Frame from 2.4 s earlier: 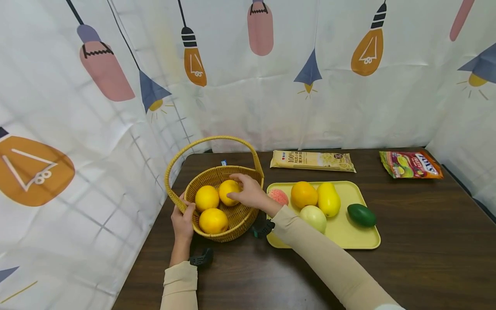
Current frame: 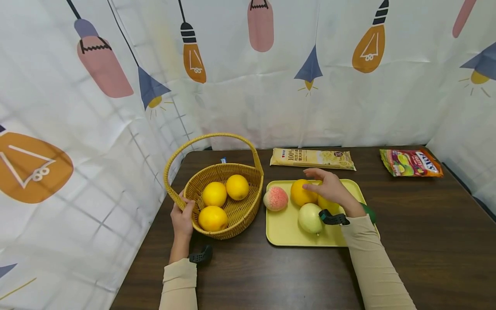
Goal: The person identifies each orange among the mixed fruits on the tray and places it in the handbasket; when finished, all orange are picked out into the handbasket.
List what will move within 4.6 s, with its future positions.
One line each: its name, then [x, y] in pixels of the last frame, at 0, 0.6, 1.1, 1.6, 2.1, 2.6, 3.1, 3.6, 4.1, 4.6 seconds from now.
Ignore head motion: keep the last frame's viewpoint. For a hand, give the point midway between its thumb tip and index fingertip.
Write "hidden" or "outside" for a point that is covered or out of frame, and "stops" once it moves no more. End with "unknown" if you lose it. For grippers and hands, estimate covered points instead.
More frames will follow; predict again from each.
orange: [303, 193] [303, 192] [303, 192] [302, 192] [302, 193] [303, 187] [302, 180] [286, 179] [261, 188] [241, 197]
right hand: [298, 180] [295, 187] [295, 189] [292, 190] [292, 190] [292, 184] [290, 178] [275, 176] [248, 186] [228, 195]

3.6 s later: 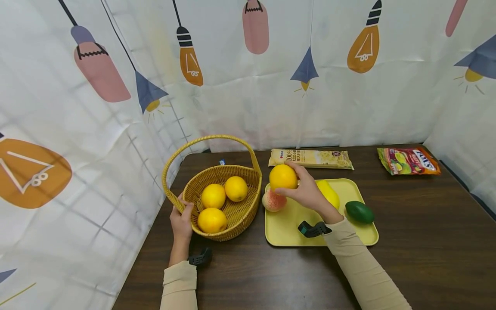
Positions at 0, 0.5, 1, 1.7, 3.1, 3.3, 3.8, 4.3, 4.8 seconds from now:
orange: [283, 179] [258, 189] [238, 198] [234, 201] [231, 205] [232, 206] [233, 207] stops
right hand: [273, 177] [246, 187] [226, 197] [221, 200] [217, 207] [218, 208] [220, 208] [222, 200] [235, 197]

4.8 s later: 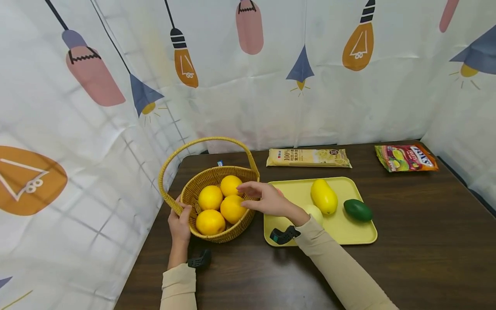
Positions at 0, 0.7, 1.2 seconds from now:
right hand: [232, 199] [256, 185] [273, 174]

